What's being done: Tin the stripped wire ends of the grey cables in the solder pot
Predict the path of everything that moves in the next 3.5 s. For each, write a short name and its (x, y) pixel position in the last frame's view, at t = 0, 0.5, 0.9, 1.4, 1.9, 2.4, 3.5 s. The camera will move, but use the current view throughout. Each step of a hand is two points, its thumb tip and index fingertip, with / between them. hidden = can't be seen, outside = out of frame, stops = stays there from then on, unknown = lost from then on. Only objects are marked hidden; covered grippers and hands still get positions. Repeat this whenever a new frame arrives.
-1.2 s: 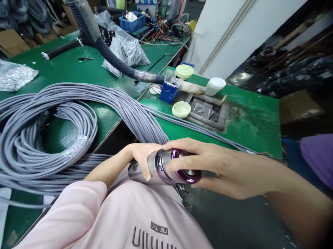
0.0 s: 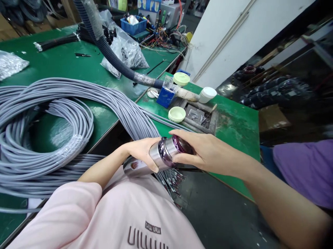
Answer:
steel thermos bottle: (147, 159) (145, 158) (142, 161) (143, 162) (140, 163) (142, 157) (132, 175)
steel and purple thermos lid: (178, 149) (174, 149) (173, 153) (175, 155) (169, 154) (171, 148) (160, 179)
left hand: (154, 174)/(168, 148) (152, 173)/(168, 149) (149, 176)/(168, 153) (147, 177)/(170, 154) (137, 170)/(165, 157) (145, 169)/(166, 150) (122, 185)/(155, 172)
right hand: (172, 156)/(168, 134) (172, 156)/(167, 132) (176, 161)/(161, 151) (173, 163)/(162, 141) (175, 166)/(162, 168) (172, 142)/(165, 128) (159, 194)/(142, 171)

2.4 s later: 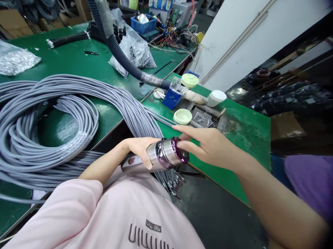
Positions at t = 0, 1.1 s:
steel thermos bottle: (145, 158) (134, 175)
steel and purple thermos lid: (176, 151) (163, 182)
left hand: (148, 171)/(170, 152) (124, 185)/(158, 175)
right hand: (178, 145)/(171, 131) (161, 198)/(145, 173)

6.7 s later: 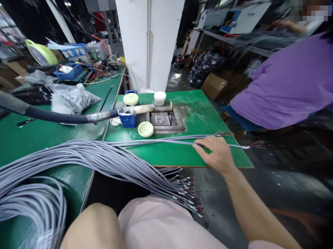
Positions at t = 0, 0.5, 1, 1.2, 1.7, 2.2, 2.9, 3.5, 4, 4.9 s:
grey cable with stripped wire ends: (195, 143) (192, 165) (189, 188) (187, 188) (179, 190) (182, 188) (180, 179) (169, 161) (167, 159) (173, 151)
right hand: (192, 145)/(191, 145) (203, 183)/(198, 184) (194, 161)/(185, 162) (180, 166)/(174, 172) (172, 168)/(168, 176) (167, 162)/(162, 158) (164, 149)/(167, 154) (144, 127)/(147, 129) (144, 128)/(146, 129) (163, 119)/(165, 120)

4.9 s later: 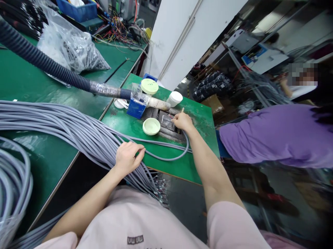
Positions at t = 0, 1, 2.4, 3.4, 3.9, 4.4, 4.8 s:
grey cable with stripped wire ends: (174, 159) (168, 165) (178, 175) (175, 195) (169, 198) (165, 189) (164, 184)
left hand: (144, 149)/(144, 149) (144, 149)/(143, 150) (146, 147)/(146, 147) (166, 150)/(172, 148) (161, 169)/(161, 179) (154, 158)/(160, 160) (152, 148)/(157, 153)
right hand: (173, 121)/(173, 122) (152, 123)/(153, 124) (171, 125)/(176, 132) (166, 158)/(169, 135) (158, 154)/(160, 159) (165, 152)/(160, 150) (157, 164)/(148, 163)

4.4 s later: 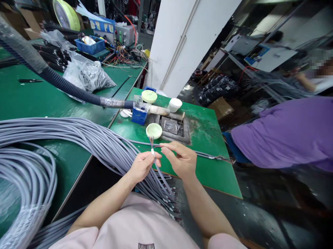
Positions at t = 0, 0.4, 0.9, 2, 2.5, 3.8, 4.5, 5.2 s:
grey cable with stripped wire ends: (164, 181) (164, 178) (180, 163) (180, 149) (178, 146) (181, 205) (179, 211) (178, 211)
left hand: (154, 155)/(161, 158) (152, 147)/(157, 152) (146, 153)/(149, 151) (144, 153)/(147, 150) (146, 153)/(149, 150) (179, 166)/(181, 168) (175, 162)/(172, 168) (175, 163)/(170, 169)
right hand: (163, 149)/(158, 147) (158, 162)/(149, 159) (167, 126)/(164, 124) (178, 117)/(176, 117) (176, 118)/(175, 119) (178, 175)/(174, 171) (175, 172)/(173, 180) (174, 172)/(169, 177)

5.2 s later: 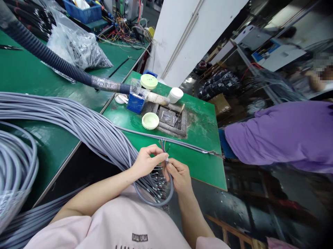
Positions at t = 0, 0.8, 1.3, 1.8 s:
grey cable with stripped wire ends: (166, 201) (165, 196) (163, 197) (162, 195)
left hand: (169, 154)/(164, 161) (166, 155)/(161, 153) (164, 151)/(160, 152) (161, 146)/(157, 151)

